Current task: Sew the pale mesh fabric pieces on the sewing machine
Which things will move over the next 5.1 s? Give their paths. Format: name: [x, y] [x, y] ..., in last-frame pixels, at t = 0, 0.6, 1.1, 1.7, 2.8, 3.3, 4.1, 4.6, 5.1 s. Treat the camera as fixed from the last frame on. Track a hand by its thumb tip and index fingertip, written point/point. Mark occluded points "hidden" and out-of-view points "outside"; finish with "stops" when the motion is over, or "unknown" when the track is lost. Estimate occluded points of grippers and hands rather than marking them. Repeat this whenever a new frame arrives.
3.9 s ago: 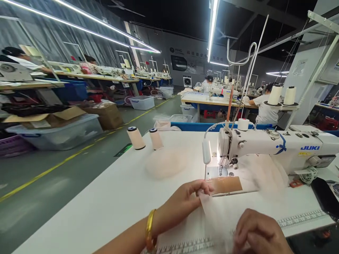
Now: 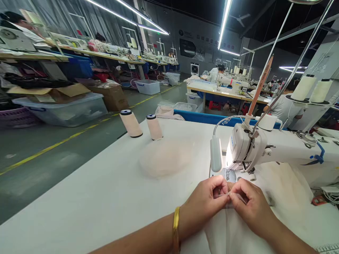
pale sheer mesh fabric piece: [227, 219] [227, 218] [228, 217] [228, 217] [230, 206] [231, 201] [232, 182] [229, 201] [227, 199]
left hand: [231, 198]/[223, 199] [234, 199]/[222, 199] [235, 196]/[226, 198] [223, 192]/[220, 196] [222, 196]/[226, 194] [224, 222]/[228, 203] [225, 189]/[223, 193] [226, 205]/[229, 215] [222, 194]/[227, 200]
right hand: [232, 193]/[235, 202] [234, 193]/[235, 200] [234, 193]/[234, 199] [232, 187]/[233, 196] [236, 184]/[229, 184] [237, 192]/[231, 191] [242, 178]/[240, 192] [232, 208]/[240, 215] [232, 201]/[235, 207]

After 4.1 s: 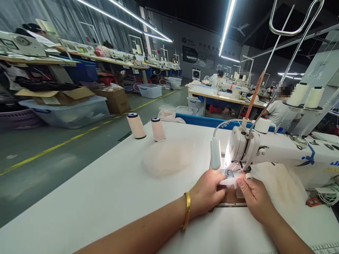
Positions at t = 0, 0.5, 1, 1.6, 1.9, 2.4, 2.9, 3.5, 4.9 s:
pale sheer mesh fabric piece: [230, 182] [227, 200] [225, 198] [229, 183] [228, 189] [225, 192] [226, 192] [227, 187] [227, 199]
left hand: [223, 189]/[221, 192] [224, 204]/[227, 213] [220, 194]/[225, 200] [220, 183]/[223, 193] [219, 191]/[224, 199] [217, 193]/[222, 199] [216, 196]/[222, 201] [218, 183]/[221, 191] [222, 203]/[219, 207]
right hand: [239, 178]/[237, 192] [230, 206]/[237, 214] [229, 200]/[233, 206] [235, 184]/[231, 189] [232, 193]/[233, 202] [229, 205]/[228, 203] [229, 200]/[226, 200] [231, 194]/[227, 192] [238, 197]/[233, 205]

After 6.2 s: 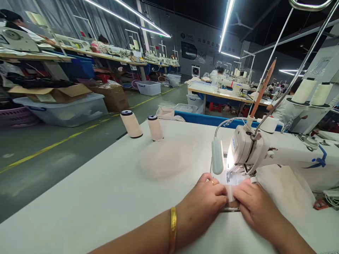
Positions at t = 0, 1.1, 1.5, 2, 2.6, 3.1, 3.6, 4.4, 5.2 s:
pale sheer mesh fabric piece: [229, 194] [229, 180] [221, 188] [211, 204] [215, 209] [224, 209] [226, 211] [227, 211] [240, 227]
left hand: [222, 200]/[225, 209] [221, 188]/[223, 191] [218, 196]/[215, 186] [204, 183]/[205, 181] [208, 193]/[207, 194] [213, 188]/[217, 195] [223, 190]/[233, 189] [222, 187]/[230, 192] [239, 220]/[236, 224]
right hand: [243, 199]/[239, 207] [243, 193]/[229, 185] [239, 195]/[225, 191] [225, 225]/[210, 227] [232, 238]/[221, 247] [229, 206]/[231, 191] [233, 195]/[235, 207] [233, 194]/[234, 207] unknown

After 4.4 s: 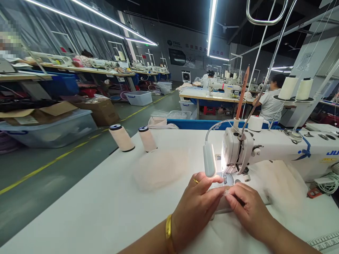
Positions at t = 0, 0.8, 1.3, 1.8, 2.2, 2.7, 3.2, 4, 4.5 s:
pale sheer mesh fabric piece: [224, 212] [237, 225] outside outside [233, 220] [228, 215] [230, 206] [228, 205] [227, 204]
left hand: [217, 189]/[225, 193] [236, 219]/[233, 223] [248, 253]/outside outside [222, 202]/[224, 206] [226, 197]/[223, 208] [222, 197]/[224, 200] [219, 196]/[225, 201] [223, 199]/[226, 210]

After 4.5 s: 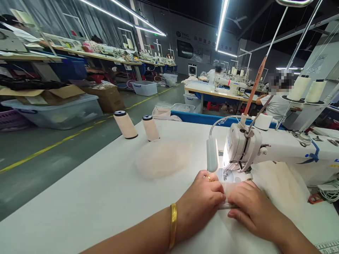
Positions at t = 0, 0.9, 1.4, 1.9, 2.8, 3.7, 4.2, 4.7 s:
pale sheer mesh fabric piece: [226, 201] [226, 195] [226, 192] [224, 189] [224, 197] [225, 193] [225, 186] [225, 178]
left hand: [222, 196]/[224, 207] [220, 193]/[221, 201] [220, 184]/[220, 193] [218, 179]/[219, 185] [221, 199]/[218, 203] [216, 197]/[217, 206] [216, 194]/[218, 200] [217, 180]/[218, 187]
right hand: [229, 209]/[234, 212] [231, 200]/[231, 204] [231, 194]/[229, 197] [232, 190]/[227, 189] [235, 196]/[231, 203] [235, 195]/[225, 198] [236, 190]/[224, 189] [234, 188]/[224, 183]

